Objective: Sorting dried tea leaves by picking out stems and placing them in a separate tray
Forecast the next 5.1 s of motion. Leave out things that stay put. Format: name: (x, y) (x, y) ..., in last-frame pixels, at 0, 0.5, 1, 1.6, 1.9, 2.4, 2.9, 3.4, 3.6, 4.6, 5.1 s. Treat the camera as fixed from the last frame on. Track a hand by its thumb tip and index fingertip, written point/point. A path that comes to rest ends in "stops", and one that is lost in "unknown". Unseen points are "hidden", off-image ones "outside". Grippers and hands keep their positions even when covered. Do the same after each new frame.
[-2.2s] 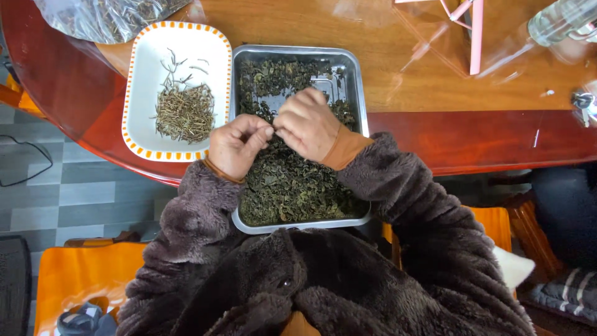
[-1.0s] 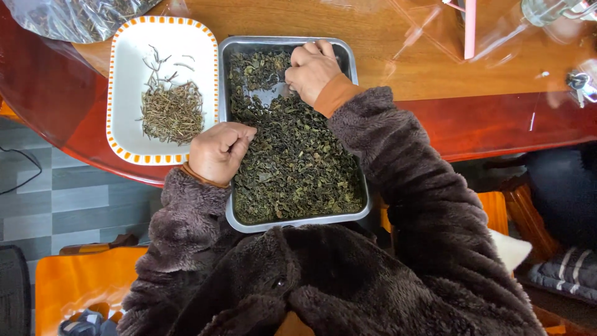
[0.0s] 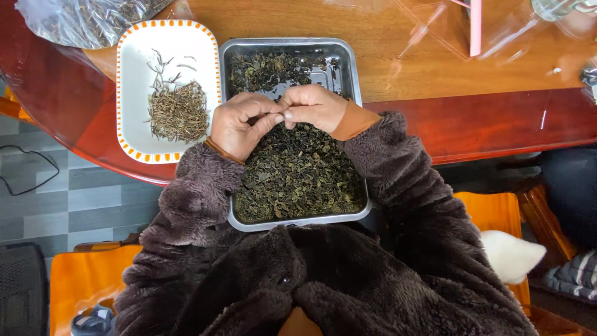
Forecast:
left hand: (280, 115)/(280, 111) (206, 92)/(208, 95) (244, 85)/(255, 76) (263, 81)/(266, 59) (278, 85)/(293, 63) (248, 91)/(253, 84) (243, 74)/(205, 47) (254, 93)/(254, 99) (252, 84)/(225, 63) (247, 96)/(249, 84) (246, 96)/(245, 85)
right hand: (283, 111)/(283, 120) (340, 122)/(341, 129) (327, 111)/(327, 115) (361, 118)/(359, 120) (373, 122)/(371, 122) (326, 53)/(320, 50) (348, 25)/(342, 17) (283, 83)/(282, 93) (298, 57)/(278, 57) (309, 58)/(292, 62) (302, 57)/(276, 56)

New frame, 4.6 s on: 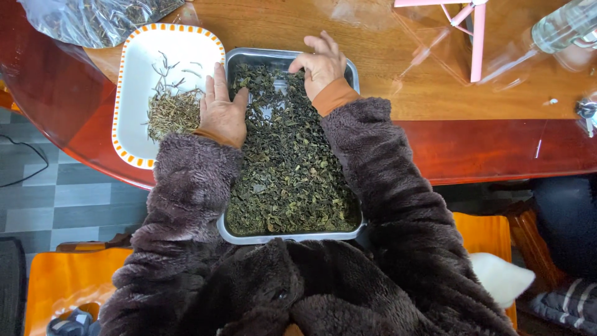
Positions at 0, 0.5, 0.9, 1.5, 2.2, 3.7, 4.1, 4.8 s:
left hand: (246, 105)/(248, 93) (246, 104)/(245, 93) (246, 103)/(243, 96) (254, 110)/(250, 112) (250, 105)/(219, 67) (252, 108)/(227, 72) (252, 111)/(250, 101) (242, 102)/(238, 105)
right hand: (310, 72)/(293, 74) (303, 70)/(278, 68) (286, 81)/(282, 90) (284, 88)/(275, 96) (233, 84)/(241, 76) (264, 90)/(264, 89) (271, 92)/(270, 97) (273, 103)/(275, 107)

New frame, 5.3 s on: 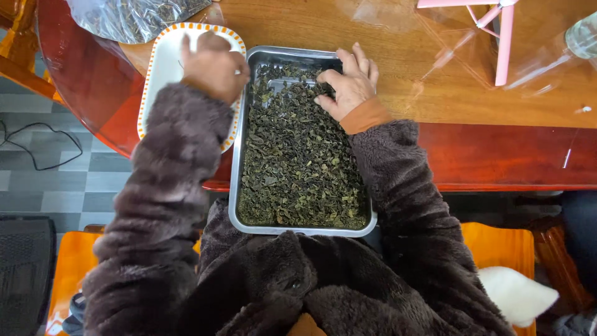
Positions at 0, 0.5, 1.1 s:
left hand: (251, 75)/(246, 80) (263, 85)/(247, 82) (254, 77)/(248, 85)

